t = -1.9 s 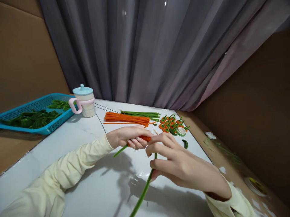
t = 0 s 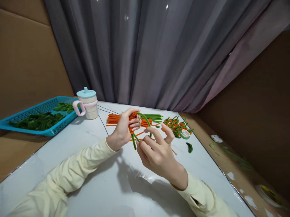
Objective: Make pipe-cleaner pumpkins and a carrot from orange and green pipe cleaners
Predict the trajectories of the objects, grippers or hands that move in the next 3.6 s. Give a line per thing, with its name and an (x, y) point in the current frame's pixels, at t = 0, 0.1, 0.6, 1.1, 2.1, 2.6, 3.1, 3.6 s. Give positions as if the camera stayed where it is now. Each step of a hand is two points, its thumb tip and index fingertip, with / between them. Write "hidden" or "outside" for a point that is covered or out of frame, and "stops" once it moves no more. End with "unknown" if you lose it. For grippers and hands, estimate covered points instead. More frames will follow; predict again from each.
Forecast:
green pipe cleaner with orange coils: (134, 117) (134, 117) (137, 120) (148, 118) stops
left hand: (140, 110)/(134, 118) (140, 110)/(135, 118) (140, 110)/(139, 118) (152, 117)/(148, 125) (153, 112)/(152, 121) (152, 111)/(154, 120) (150, 111)/(153, 119) (152, 116)/(150, 123)
right hand: (142, 141)/(144, 150) (141, 142)/(142, 151) (142, 136)/(142, 142) (167, 129)/(160, 132) (164, 127)/(159, 128) (159, 127)/(152, 124) (158, 127)/(151, 125) (155, 129)/(151, 127)

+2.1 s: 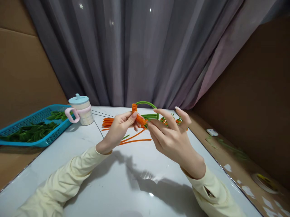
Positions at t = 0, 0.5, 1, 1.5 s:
right hand: (154, 127)/(150, 129) (149, 127)/(142, 125) (148, 128)/(141, 126) (146, 129)/(142, 128)

